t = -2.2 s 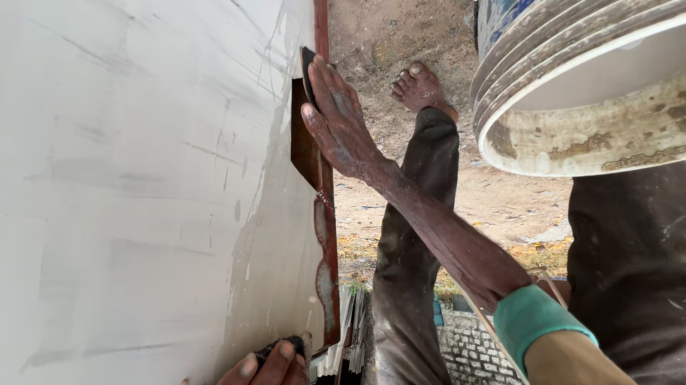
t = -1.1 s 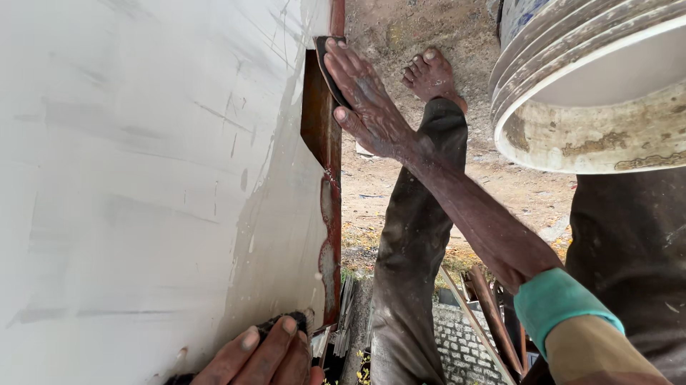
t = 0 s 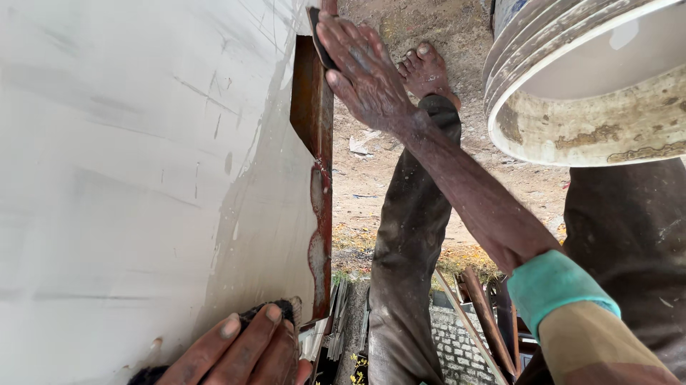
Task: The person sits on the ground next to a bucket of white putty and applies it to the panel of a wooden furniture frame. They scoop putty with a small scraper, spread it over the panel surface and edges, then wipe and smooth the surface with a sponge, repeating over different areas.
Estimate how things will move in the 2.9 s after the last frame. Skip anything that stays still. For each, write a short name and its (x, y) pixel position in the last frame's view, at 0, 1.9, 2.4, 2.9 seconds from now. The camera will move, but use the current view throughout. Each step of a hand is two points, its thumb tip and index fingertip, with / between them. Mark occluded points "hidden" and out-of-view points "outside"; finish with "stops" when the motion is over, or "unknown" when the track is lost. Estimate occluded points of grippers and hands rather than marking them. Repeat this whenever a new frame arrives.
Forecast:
black sandpaper piece: (319, 37) hidden outside (320, 48)
dark sponge: (268, 313) (261, 326) (262, 326) (269, 322)
left hand: (310, 360)/(290, 339) (278, 360)/(278, 328) (281, 361)/(275, 340) (301, 384)/(290, 357)
right hand: (330, 66)/(321, 27) (302, 0)/outside (310, 28)/outside (333, 68)/(322, 23)

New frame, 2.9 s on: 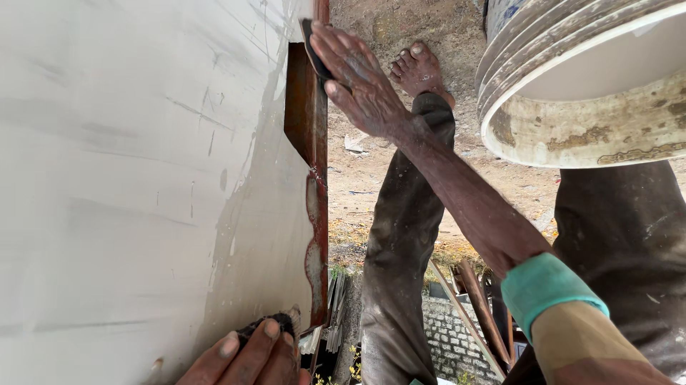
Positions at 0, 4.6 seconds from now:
black sandpaper piece: (313, 49) (302, 2)
dark sponge: (268, 325) (257, 337)
left hand: outside/(290, 359) (288, 367)/(279, 342)
right hand: (326, 69)/(314, 24) (309, 46)/(305, 12)

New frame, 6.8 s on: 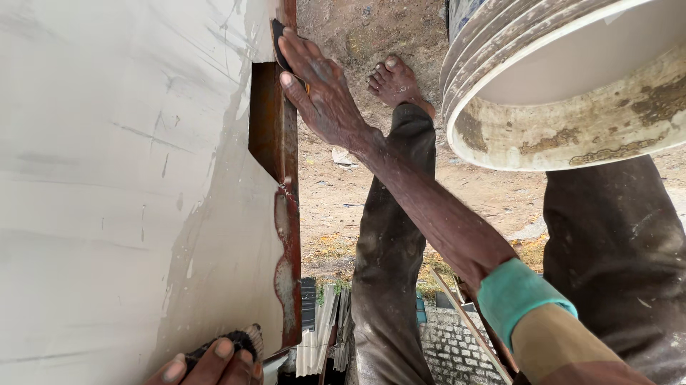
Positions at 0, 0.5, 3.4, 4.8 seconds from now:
black sandpaper piece: (281, 45) hidden (510, 207) hidden
right hand: (285, 51)/(276, 25) (280, 35)/(278, 23) (536, 213)/(510, 188) outside

